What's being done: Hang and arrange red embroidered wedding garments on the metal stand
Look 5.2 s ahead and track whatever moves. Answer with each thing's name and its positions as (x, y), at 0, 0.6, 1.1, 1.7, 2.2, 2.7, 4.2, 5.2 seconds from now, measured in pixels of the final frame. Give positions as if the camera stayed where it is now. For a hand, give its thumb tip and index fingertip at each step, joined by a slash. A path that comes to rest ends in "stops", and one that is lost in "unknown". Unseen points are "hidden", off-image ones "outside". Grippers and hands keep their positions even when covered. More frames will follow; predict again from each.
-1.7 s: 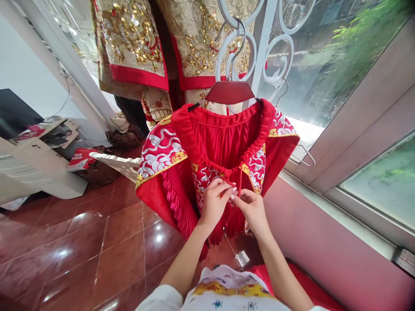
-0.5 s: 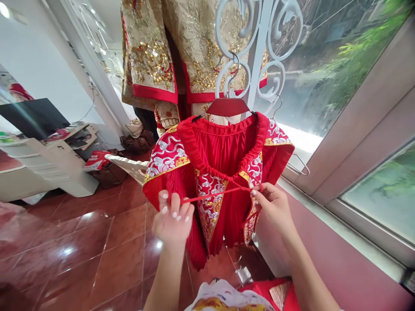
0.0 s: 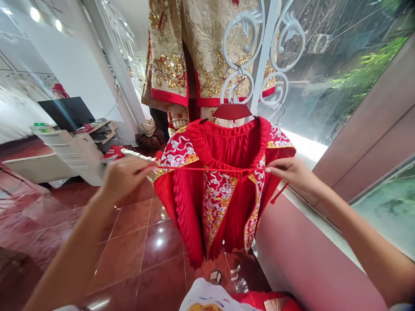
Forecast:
red embroidered drawstring skirt: (224, 188) (222, 179) (227, 181) (225, 175) (224, 180) stops
left hand: (160, 170)/(153, 176) (139, 130)/(133, 117) (229, 158)/(229, 162) (217, 141)/(212, 142) (212, 135)/(214, 136) (232, 144)/(231, 144) (229, 143)/(223, 141) (224, 142)/(221, 141)
right hand: (266, 170)/(266, 171) (266, 144)/(267, 148) (242, 157)/(249, 162) (261, 144)/(261, 151) (252, 152)/(247, 156) (234, 140)/(228, 142) (243, 141)/(243, 143) (247, 141)/(251, 144)

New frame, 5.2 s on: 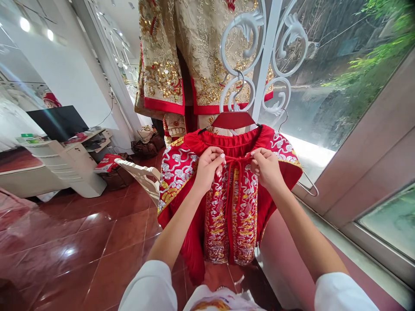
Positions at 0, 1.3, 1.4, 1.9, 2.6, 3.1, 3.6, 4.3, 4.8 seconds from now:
red embroidered drawstring skirt: (227, 197) (226, 201) (226, 201) (225, 202) (225, 203) (223, 206) (227, 196) (226, 202) (224, 199)
left hand: (226, 156)/(222, 155) (225, 164)/(221, 162) (224, 162)/(221, 161) (220, 167)/(214, 172) (223, 141)/(219, 149) (199, 145)/(200, 136) (188, 120)/(190, 124) (180, 143)/(178, 136) (180, 141)/(177, 138)
right hand: (251, 153)/(255, 156) (259, 157)/(255, 156) (261, 158)/(256, 157) (266, 161)/(263, 161) (275, 137)/(262, 147) (279, 136)/(276, 132) (272, 132)/(267, 138) (268, 144)/(268, 138) (288, 136)/(287, 151)

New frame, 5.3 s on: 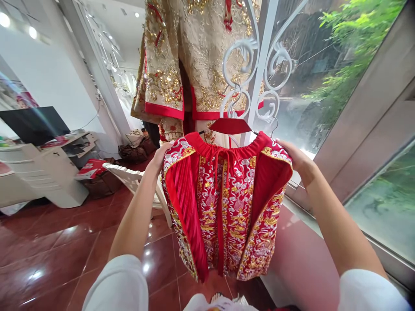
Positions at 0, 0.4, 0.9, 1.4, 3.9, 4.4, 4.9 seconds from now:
red embroidered drawstring skirt: (224, 204) (224, 205) (215, 202) (226, 187) stops
red embroidered jacket: hidden hidden hidden hidden (241, 256) outside (73, 218)
left hand: (172, 141)/(178, 148) (177, 155)/(168, 147) (209, 221)/(203, 212) outside unknown

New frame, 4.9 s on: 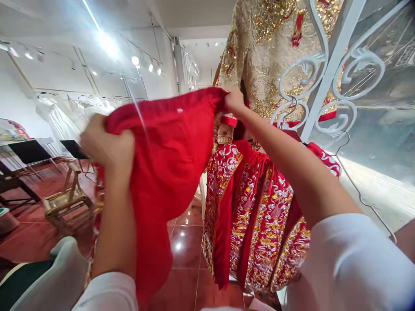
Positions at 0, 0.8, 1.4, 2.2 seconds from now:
red embroidered jacket: (162, 177) (200, 192) (223, 197) (225, 197)
left hand: (136, 136)/(131, 132) (207, 129)/(203, 130) (232, 158)/(229, 149) (235, 165)/(240, 160)
right hand: (223, 97)/(219, 100) (222, 147)/(229, 147) (255, 128)/(250, 132) (287, 121)/(274, 121)

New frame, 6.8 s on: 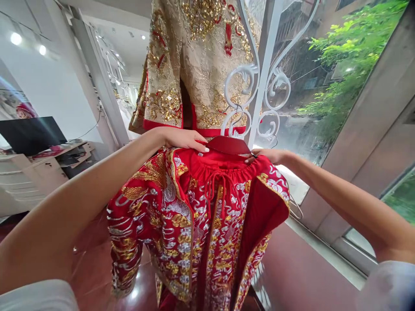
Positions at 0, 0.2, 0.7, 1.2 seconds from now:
red embroidered jacket: (159, 220) (170, 219) (187, 221) (178, 219)
left hand: (211, 154)/(211, 155) (209, 155)/(211, 154) (210, 159)/(214, 159) (222, 139)/(213, 148)
right hand: (245, 162)/(246, 163) (254, 147)/(256, 154) unknown

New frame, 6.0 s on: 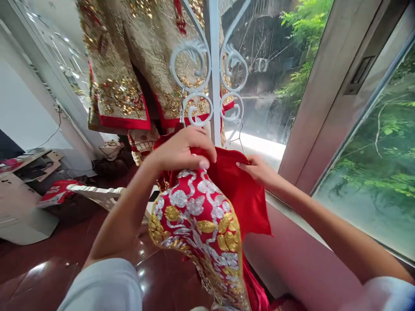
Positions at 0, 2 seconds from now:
red embroidered jacket: (237, 194) (168, 196)
right hand: (235, 164)/(236, 171) (250, 177)/(247, 168)

